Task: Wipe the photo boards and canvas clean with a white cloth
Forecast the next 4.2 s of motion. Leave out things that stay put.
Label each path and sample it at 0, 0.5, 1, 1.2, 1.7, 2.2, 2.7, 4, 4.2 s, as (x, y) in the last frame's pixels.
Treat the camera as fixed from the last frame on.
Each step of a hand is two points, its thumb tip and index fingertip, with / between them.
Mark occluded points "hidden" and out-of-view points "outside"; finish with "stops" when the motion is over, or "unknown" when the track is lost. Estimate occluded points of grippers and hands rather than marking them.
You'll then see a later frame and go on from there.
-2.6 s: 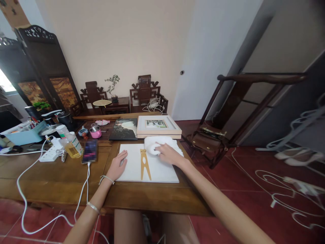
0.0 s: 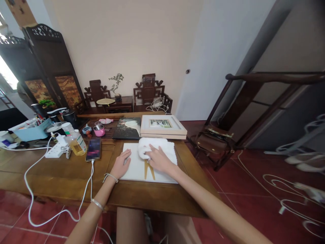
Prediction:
white cloth: (156, 150) (158, 168) (154, 164) (155, 173) (138, 158) (149, 151) (156, 144) (180, 178) (173, 160)
left hand: (131, 158)/(134, 152) (131, 158)/(134, 152) (131, 159)/(134, 152) (130, 159)/(134, 152) (121, 149)/(125, 144) (131, 158)/(135, 153) stops
right hand: (153, 160)/(145, 157) (159, 184)/(146, 180) (148, 178)/(140, 174) (154, 191)/(143, 188) (135, 172)/(128, 169) (144, 160)/(138, 159) (147, 149)/(143, 149) (192, 198)/(175, 198) (177, 170)/(165, 169)

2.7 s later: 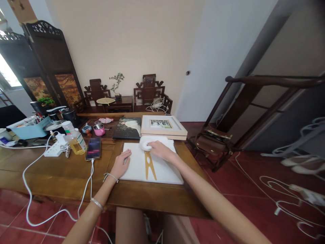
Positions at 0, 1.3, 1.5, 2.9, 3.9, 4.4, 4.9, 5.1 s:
white cloth: (156, 144) (180, 178) (173, 160) (173, 172) (163, 172) (157, 158) (151, 150) (149, 152)
right hand: (147, 148)/(143, 149) (193, 198)/(175, 198) (177, 170)/(165, 169) (180, 190)/(166, 188) (166, 190)/(152, 185) (152, 172)/(144, 168) (146, 162)/(139, 158) (142, 165)/(136, 160)

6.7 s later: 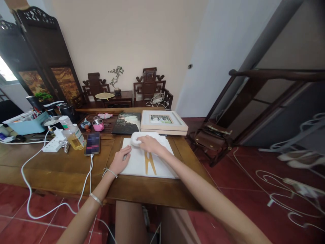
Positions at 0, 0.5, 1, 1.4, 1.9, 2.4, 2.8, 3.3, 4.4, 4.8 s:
white cloth: (147, 140) (181, 177) (167, 144) (182, 175) (169, 146) (169, 155) (161, 163) (155, 145) (152, 164) (151, 147)
right hand: (143, 144)/(137, 143) (189, 197)/(175, 195) (169, 155)/(161, 154) (189, 194)/(174, 191) (170, 154)/(162, 154) (169, 167)/(157, 162) (158, 178)/(147, 174) (148, 156)/(141, 152) (141, 178)/(137, 173) (143, 159)/(138, 154)

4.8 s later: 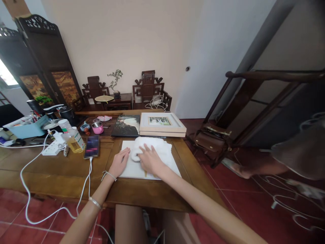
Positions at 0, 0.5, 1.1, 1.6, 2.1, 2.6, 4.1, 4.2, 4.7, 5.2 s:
white cloth: (150, 149) (152, 168) (135, 141) (176, 171) (166, 145) (176, 166) (166, 173) (167, 174) (154, 150) (151, 153)
right hand: (142, 162)/(137, 157) (147, 186)/(140, 182) (126, 150)/(126, 145) (183, 188)/(170, 187) (162, 155)/(156, 152) (176, 180)/(167, 180) (164, 190)/(152, 186) (164, 190)/(153, 186) (144, 162)/(139, 158) (141, 164)/(136, 159)

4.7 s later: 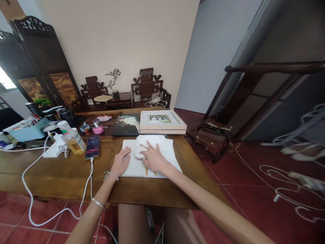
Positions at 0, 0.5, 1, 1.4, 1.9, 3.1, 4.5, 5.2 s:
white cloth: (154, 148) (152, 151) (155, 169) (147, 146) (152, 159) (180, 171) (164, 148) (157, 144)
right hand: (145, 160)/(140, 156) (142, 162)/(137, 158) (148, 186)/(141, 183) (138, 158)/(133, 153) (148, 175)/(141, 172) (184, 189)/(175, 190) (159, 157)/(154, 157) (150, 151)/(145, 150)

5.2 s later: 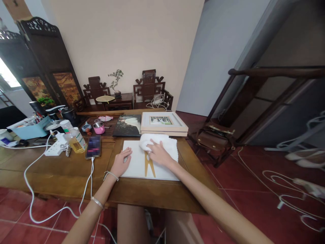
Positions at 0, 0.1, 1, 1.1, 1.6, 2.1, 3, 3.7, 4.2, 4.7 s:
white cloth: (158, 145) (158, 148) (143, 148) (147, 159) (151, 146) (152, 162) (168, 146) (165, 142) (186, 181) (161, 146)
left hand: (131, 156)/(135, 152) (131, 156)/(135, 152) (128, 155)/(133, 148) (129, 155)/(132, 148) (128, 153)/(131, 146) (129, 153)/(131, 146) (131, 157)/(134, 150) stops
right hand: (151, 152)/(145, 152) (149, 157)/(144, 155) (136, 161)/(132, 156) (138, 173)/(133, 168) (140, 155)/(136, 151) (149, 178)/(143, 176) (163, 152)/(160, 153) (162, 148)/(160, 150) (187, 199)/(180, 201) (155, 151)/(151, 154)

